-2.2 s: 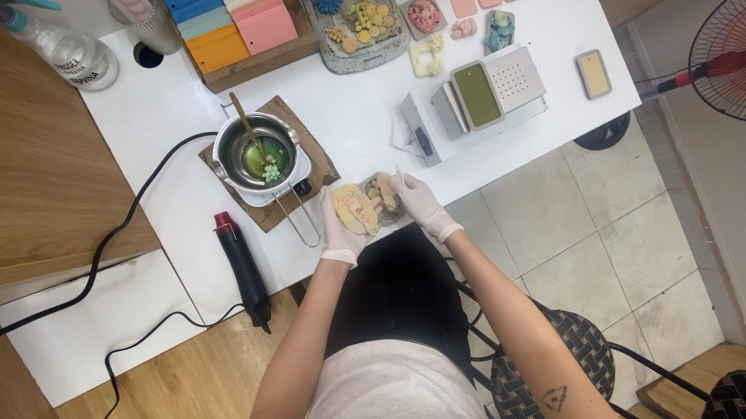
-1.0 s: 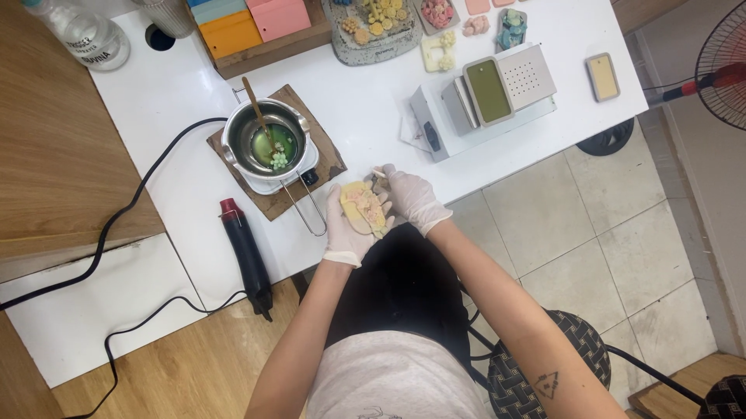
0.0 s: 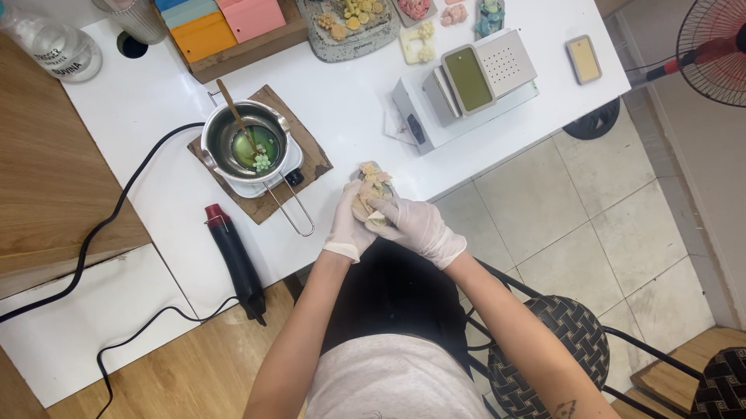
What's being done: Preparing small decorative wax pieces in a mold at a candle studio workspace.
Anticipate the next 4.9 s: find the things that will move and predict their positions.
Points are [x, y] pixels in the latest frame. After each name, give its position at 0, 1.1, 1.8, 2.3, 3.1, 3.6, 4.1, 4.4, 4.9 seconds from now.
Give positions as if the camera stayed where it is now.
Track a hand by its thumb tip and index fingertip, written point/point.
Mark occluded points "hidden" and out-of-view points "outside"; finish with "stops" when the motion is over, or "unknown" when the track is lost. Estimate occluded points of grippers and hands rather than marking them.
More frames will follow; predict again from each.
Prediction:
yellow wax-coated plastic tag: [368, 203] [367, 200] [361, 199] [361, 196] [361, 191] [364, 195] [375, 204] [384, 209] [367, 190]
small white-tipped scraping tool: [377, 215] [379, 220] [310, 170] [260, 134] hidden hidden [418, 170] [413, 181] [408, 257]
left hand: [357, 180]/[380, 174] [358, 180]/[380, 177] [350, 179]/[366, 176] [332, 173]/[358, 171] [332, 168]/[366, 157] [337, 174]/[372, 166] [337, 183]/[371, 177] [343, 179]/[385, 186] [324, 174]/[367, 156]
right hand: [374, 225]/[370, 199] [370, 217]/[371, 204] [350, 153]/[346, 166] [258, 145]/[269, 135] [405, 181]/[403, 180] [403, 181]/[404, 175] [405, 170]/[398, 175] [402, 184]/[392, 189] [393, 191]/[390, 198]

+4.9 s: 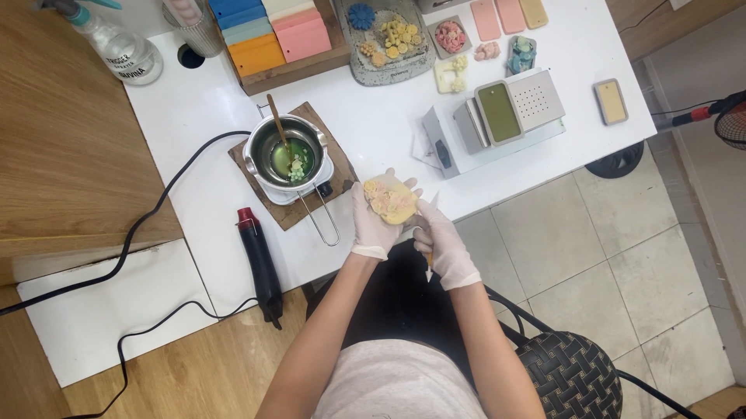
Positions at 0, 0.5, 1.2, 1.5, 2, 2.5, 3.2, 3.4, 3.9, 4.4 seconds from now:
small white-tipped scraping tool: [429, 267] [413, 222] [398, 214] [394, 216] [400, 212] [413, 188] [397, 159] [427, 204] [424, 212] [419, 227]
left hand: [353, 182]/[394, 169] [349, 179]/[383, 167] [375, 178]/[394, 181] [386, 186]/[395, 177] [373, 180]/[401, 172] [362, 182]/[405, 178] [367, 183]/[397, 173] [369, 181]/[397, 173] [364, 183]/[397, 174] [351, 184]/[382, 173]
right hand: [417, 202]/[414, 209] [413, 224]/[411, 217] [403, 226]/[400, 211] [405, 229]/[395, 204] [394, 218]/[403, 202] [397, 185]/[402, 186] [405, 157]/[392, 160] [426, 205]/[425, 197] [424, 214]/[419, 204] [419, 228]/[420, 215]

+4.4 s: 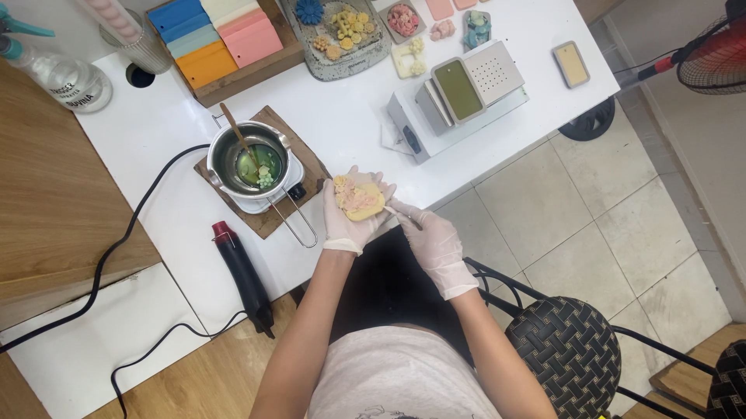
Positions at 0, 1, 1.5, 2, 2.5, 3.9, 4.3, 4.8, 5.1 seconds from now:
yellow wax-coated plastic tag: [360, 198] [367, 201] [368, 201] [372, 201] [371, 200] [348, 214] [346, 212] [352, 203] [354, 202]
small white-tipped scraping tool: [399, 215] [400, 205] [385, 211] [385, 211] hidden hidden hidden [399, 220] [383, 224]
left hand: [327, 180]/[358, 164] [341, 181]/[366, 177] [338, 181]/[360, 181] [350, 185]/[351, 184] [352, 184]/[354, 183] [315, 193]/[335, 183] [310, 195]/[345, 182] [318, 187]/[364, 172] [319, 188]/[361, 171]
right hand: [398, 216]/[399, 203] [399, 209]/[399, 203] [388, 214]/[392, 193] [384, 220]/[396, 208] [382, 218]/[381, 196] [410, 222]/[393, 193] [401, 225]/[403, 193] [404, 226]/[405, 210] [389, 228]/[384, 216]

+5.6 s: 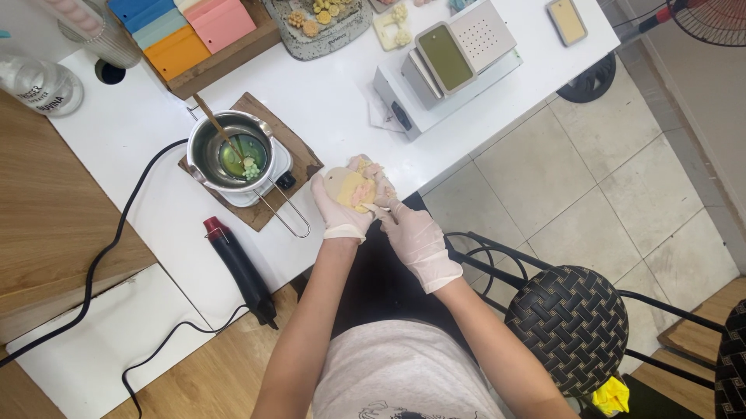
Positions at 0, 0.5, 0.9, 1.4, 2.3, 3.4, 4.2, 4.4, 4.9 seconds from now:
left hand: [315, 172]/[359, 155] [310, 170]/[360, 154] [305, 170]/[349, 161] [305, 170]/[349, 165] [311, 168]/[352, 166] [318, 161]/[337, 160] [322, 156]/[339, 155] [316, 161]/[332, 158] [324, 154]/[339, 156]

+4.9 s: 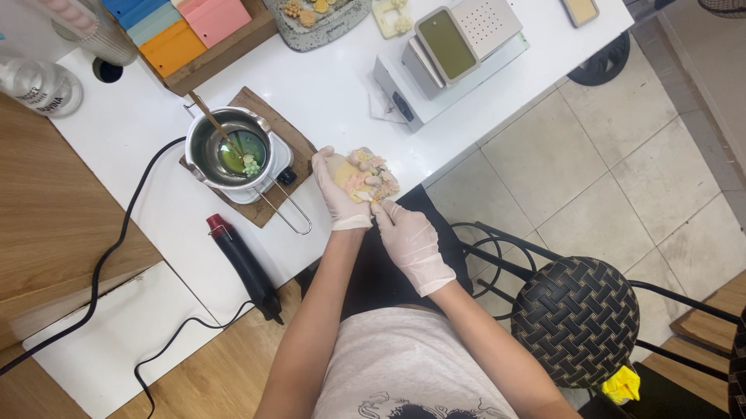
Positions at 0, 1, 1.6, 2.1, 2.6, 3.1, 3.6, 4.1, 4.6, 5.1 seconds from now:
small white-tipped scraping tool: [372, 201] [386, 189] [380, 188] [377, 194] [371, 196] [368, 195] [369, 186] [372, 189] [380, 183] [380, 175]
left hand: [320, 152]/[336, 153] [316, 148]/[331, 141] [329, 150]/[344, 152] [322, 154]/[341, 155] [328, 157]/[340, 158] [324, 159]/[335, 157] [333, 162]/[339, 158] [332, 164]/[335, 157] [338, 156]/[337, 147] [337, 158]/[331, 149]
right hand: [375, 207]/[381, 206] [392, 200]/[389, 189] [390, 198]/[393, 194] [376, 196]/[383, 195] [366, 195]/[375, 195] [367, 195]/[376, 200] [370, 186]/[375, 192] [370, 191]/[377, 196] [381, 183]/[383, 192] [384, 174]/[385, 178]

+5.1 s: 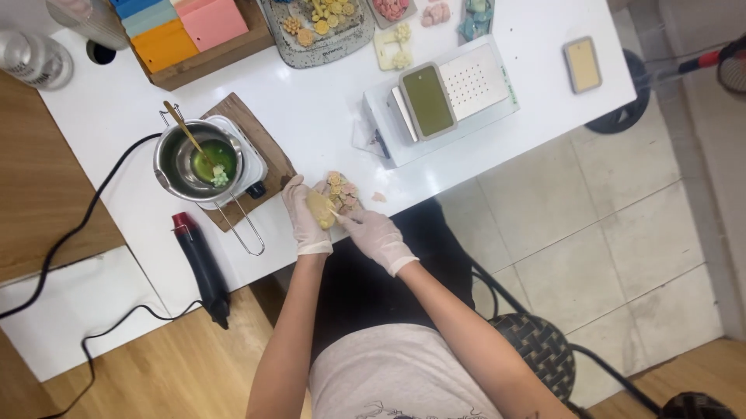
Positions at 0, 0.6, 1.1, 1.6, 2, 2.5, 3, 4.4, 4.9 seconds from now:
yellow wax-coated plastic tag: [319, 209] [321, 207] [317, 129] [327, 111] [328, 123] stops
small white-tipped scraping tool: [339, 216] [355, 202] [425, 207] [428, 191] [389, 187] [358, 203] [371, 213] [420, 214] [423, 205]
left hand: [302, 189]/[300, 177] [298, 189]/[297, 179] [287, 102]/[305, 108] [302, 86]/[297, 94] [371, 181]/[382, 189] [342, 205]/[346, 200] [358, 213]/[366, 220] [329, 174]/[324, 166] [344, 179]/[340, 172]
right hand: [341, 218]/[346, 218] [359, 205]/[360, 222] [429, 211]/[423, 225] [433, 196]/[424, 212] [387, 188]/[393, 193] [365, 212]/[360, 204] [375, 220]/[364, 209] [424, 219]/[425, 218] [419, 221]/[422, 204]

